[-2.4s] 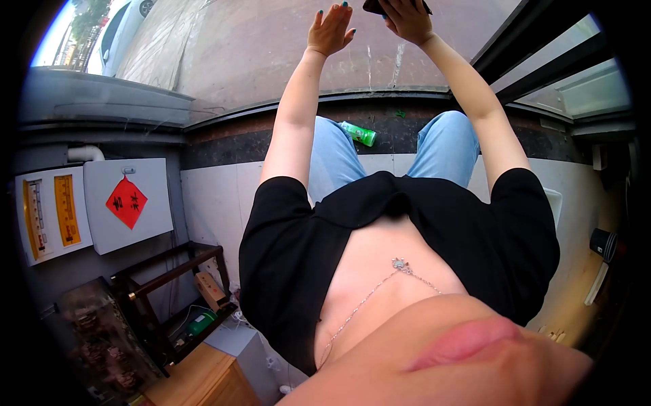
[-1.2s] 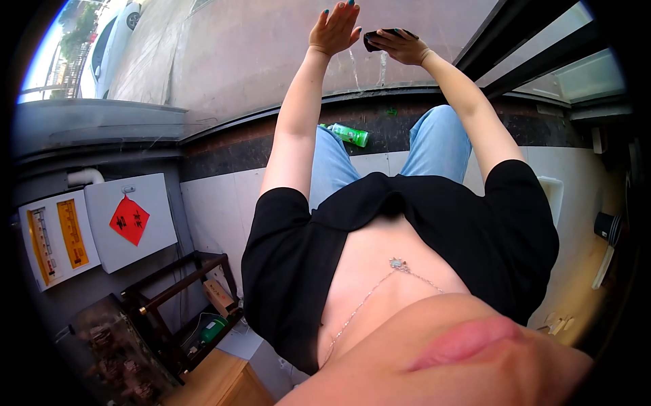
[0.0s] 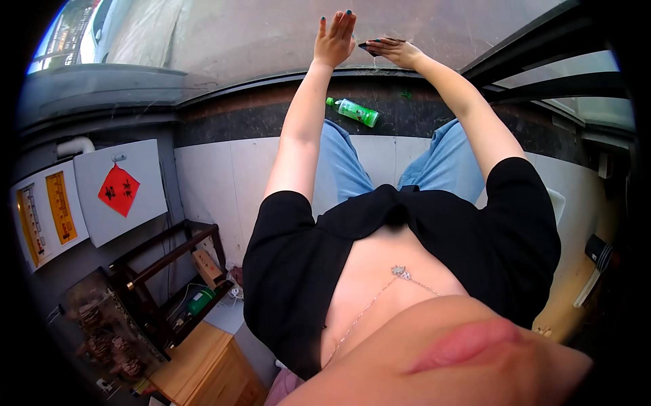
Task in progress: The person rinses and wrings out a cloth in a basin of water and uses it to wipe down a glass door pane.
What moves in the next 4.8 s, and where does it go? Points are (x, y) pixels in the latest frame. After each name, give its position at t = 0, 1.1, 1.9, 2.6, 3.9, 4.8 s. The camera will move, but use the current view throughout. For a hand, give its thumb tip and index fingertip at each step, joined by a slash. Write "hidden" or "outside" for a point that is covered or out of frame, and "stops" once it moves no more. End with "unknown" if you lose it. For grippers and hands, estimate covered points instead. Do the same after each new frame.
dark brown cloth: (378, 47) (382, 54) (396, 74) (400, 73) (425, 50) (443, 53)
left hand: (349, 37)/(353, 17) (359, 65)/(359, 55) (387, 71)/(391, 66) (381, 75)/(392, 73) (329, 23)/(346, 30) (328, 22)/(346, 27)
right hand: (389, 54)/(368, 49) (394, 62)/(383, 49) (407, 73)/(401, 67) (416, 68)/(415, 62) (420, 47)/(427, 49) (440, 50)/(448, 53)

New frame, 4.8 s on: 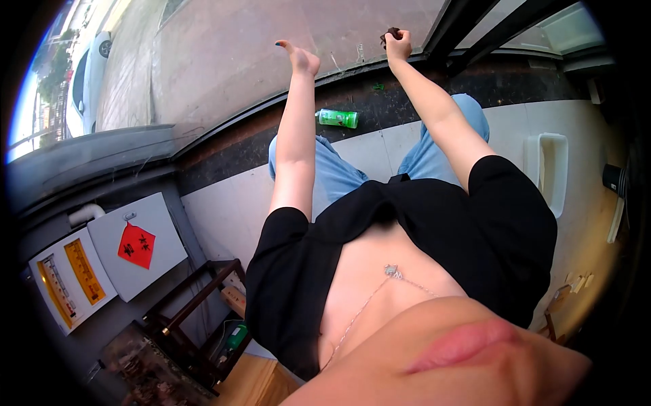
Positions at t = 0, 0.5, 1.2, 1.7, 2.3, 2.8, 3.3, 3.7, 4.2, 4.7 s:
dark brown cloth: (392, 36) (374, 42) (390, 41) (338, 56) (321, 58) (390, 42) (313, 64) (391, 45) (327, 63) (389, 48)
left hand: (275, 45)/(297, 43) (274, 44)/(301, 42) (291, 52)/(297, 61) (292, 53)/(299, 62) (293, 52)/(305, 59) (291, 52)/(304, 62) (292, 52)/(304, 61) (292, 52)/(301, 63) (291, 52)/(302, 61) (294, 52)/(308, 59)
right hand: (388, 34)/(397, 34) (370, 44)/(376, 41) (386, 43)/(391, 41) (336, 57)/(340, 52) (318, 62)/(321, 56) (388, 43)/(393, 40) (312, 64)/(314, 58) (389, 45)/(393, 44) (325, 66)/(328, 62) (387, 49)/(391, 46)

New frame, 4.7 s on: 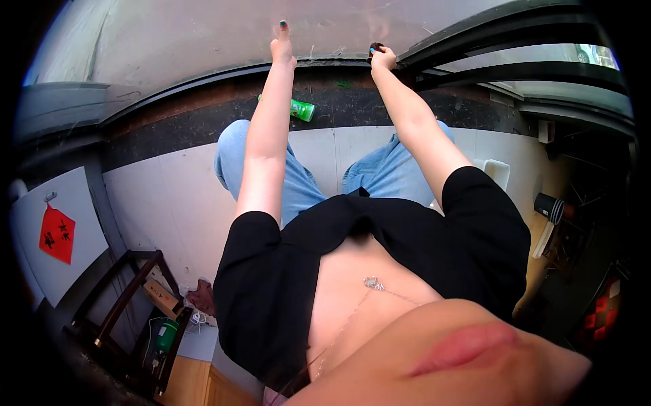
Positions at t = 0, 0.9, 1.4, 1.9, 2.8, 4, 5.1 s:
dark brown cloth: (375, 50) (358, 54) (304, 53) (368, 56) (340, 61) (384, 62) (337, 64)
left hand: (283, 23)/(289, 36) (282, 24)/(286, 34) (283, 25)/(290, 35) (282, 24)/(288, 34) (284, 21)/(278, 20) (282, 25)/(288, 37) (306, 54)/(314, 58)
right hand: (372, 49)/(378, 48) (358, 53)/(362, 51) (299, 56)/(303, 53) (368, 54)/(371, 55) (340, 58)/(342, 55) (385, 58)/(388, 59) (346, 60)/(335, 54)

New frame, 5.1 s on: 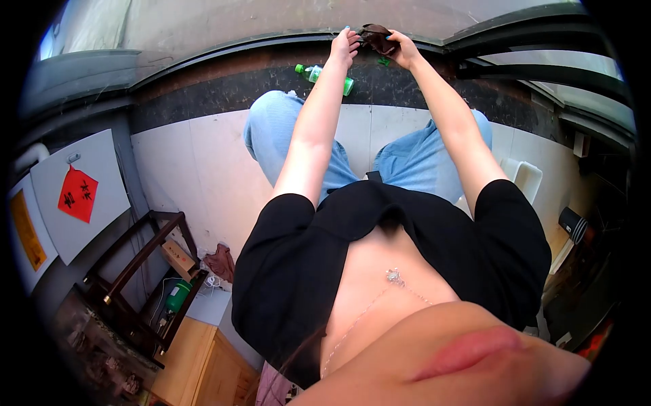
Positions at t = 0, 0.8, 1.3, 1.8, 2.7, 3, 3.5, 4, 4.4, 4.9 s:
dark brown cloth: (379, 40) (567, 115) (592, 295) (550, 347) (565, 310) (574, 283) (552, 245) (519, 210) (509, 205) (502, 205)
left hand: (348, 27)/(356, 32) (571, 96)/(555, 108) (591, 299)/(597, 280) (550, 345)/(558, 335) (567, 305)/(571, 298) (576, 276)/(579, 269) (550, 229)/(550, 227) (518, 204)/(518, 199) (502, 212)/(503, 206) (498, 212)/(495, 205)
right hand: (389, 37)/(378, 29) (589, 116)/(574, 98) (587, 314)/(588, 302) (546, 359)/(548, 352) (562, 319)/(560, 319) (572, 295)/(571, 295) (557, 258)/(557, 258) (520, 218)/(522, 217) (502, 214)/(509, 203) (494, 215)/(495, 207)

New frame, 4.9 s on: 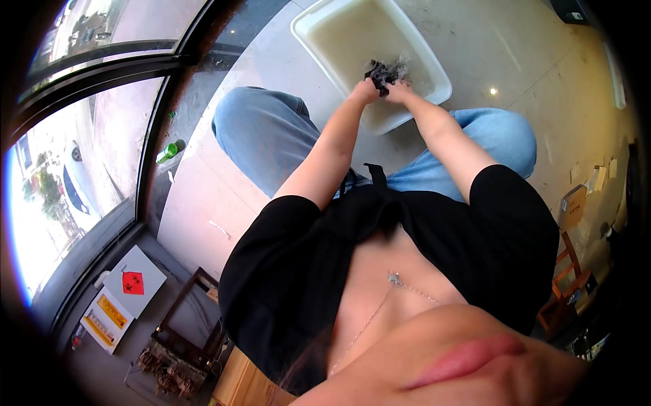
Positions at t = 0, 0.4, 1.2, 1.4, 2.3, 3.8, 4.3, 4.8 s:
dark brown cloth: (382, 75) (378, 65) (387, 73) (399, 72) (370, 73) (396, 85) (374, 57) (377, 73)
left hand: (376, 91)/(368, 86) (361, 51)/(375, 64) (368, 66)/(367, 77) (365, 74)/(361, 77) (358, 52)/(370, 57) (366, 64)/(367, 72) (374, 48)/(376, 47) (367, 46)/(369, 56)
right hand: (384, 98)/(385, 84) (385, 50)/(379, 49) (401, 57)/(405, 59) (382, 96)/(388, 72) (369, 57)/(362, 60) (392, 75)/(393, 76) (378, 39)/(372, 47) (365, 43)/(361, 58)

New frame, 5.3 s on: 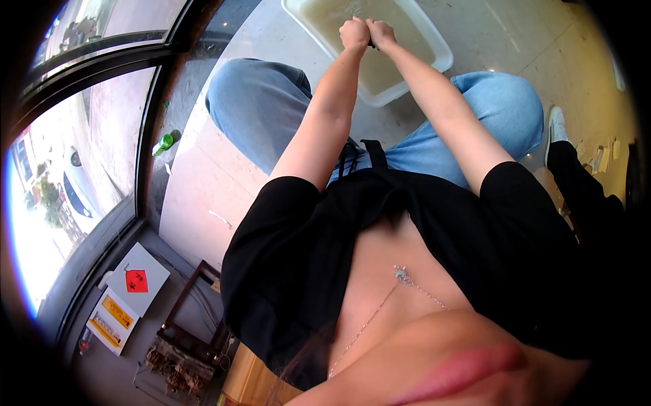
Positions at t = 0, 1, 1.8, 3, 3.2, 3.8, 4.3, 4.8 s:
dark brown cloth: (369, 43) (377, 55) (386, 57) (379, 31) (380, 32) (375, 39) (364, 33) (376, 34)
left hand: (356, 17)/(357, 28) (366, 42)/(362, 46) (364, 47)/(359, 51) (377, 16)/(373, 15) (376, 16)/(374, 15) (368, 12)/(374, 18) (357, 12)/(369, 16) (362, 7)/(371, 18)
right hand: (368, 19)/(370, 34) (387, 62)/(388, 46) (387, 71)/(388, 53) (383, 5)/(368, 19) (373, 4)/(361, 21) (379, 15)/(367, 20) (359, 19)/(366, 9) (366, 10)/(363, 19)

